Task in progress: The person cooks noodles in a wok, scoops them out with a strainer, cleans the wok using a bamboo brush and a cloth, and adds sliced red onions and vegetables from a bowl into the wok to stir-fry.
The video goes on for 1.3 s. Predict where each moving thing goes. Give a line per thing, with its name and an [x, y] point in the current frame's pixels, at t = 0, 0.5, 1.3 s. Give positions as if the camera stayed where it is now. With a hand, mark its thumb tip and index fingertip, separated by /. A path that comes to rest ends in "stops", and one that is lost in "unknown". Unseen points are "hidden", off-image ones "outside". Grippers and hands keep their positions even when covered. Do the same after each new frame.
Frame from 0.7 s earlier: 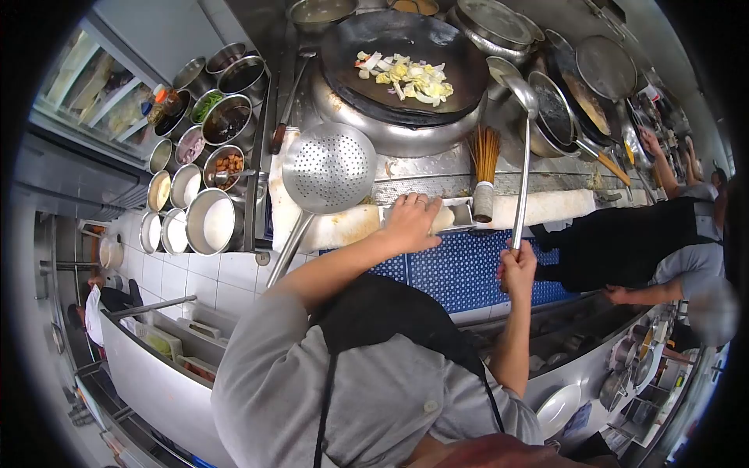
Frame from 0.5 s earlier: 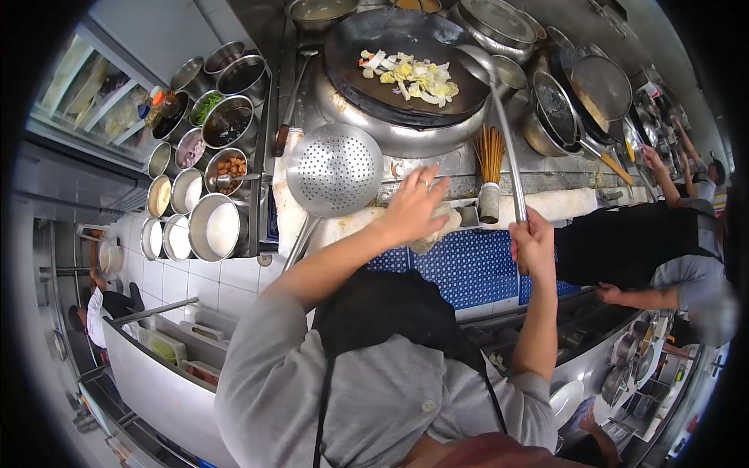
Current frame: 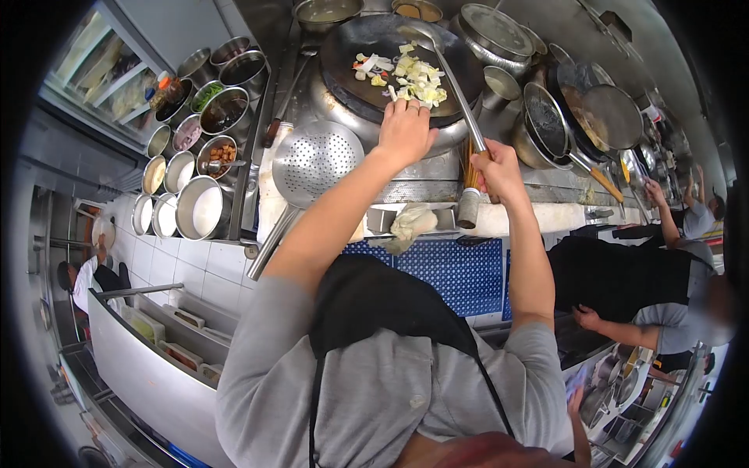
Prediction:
long steel ladle: [458, 94] [456, 126] [427, 119]
left hand: [431, 133]/[423, 115] [426, 120]/[422, 111] [263, 239]/[251, 223]
right hand: [473, 157]/[476, 161] [460, 198]/[464, 193] [443, 215]/[445, 209]

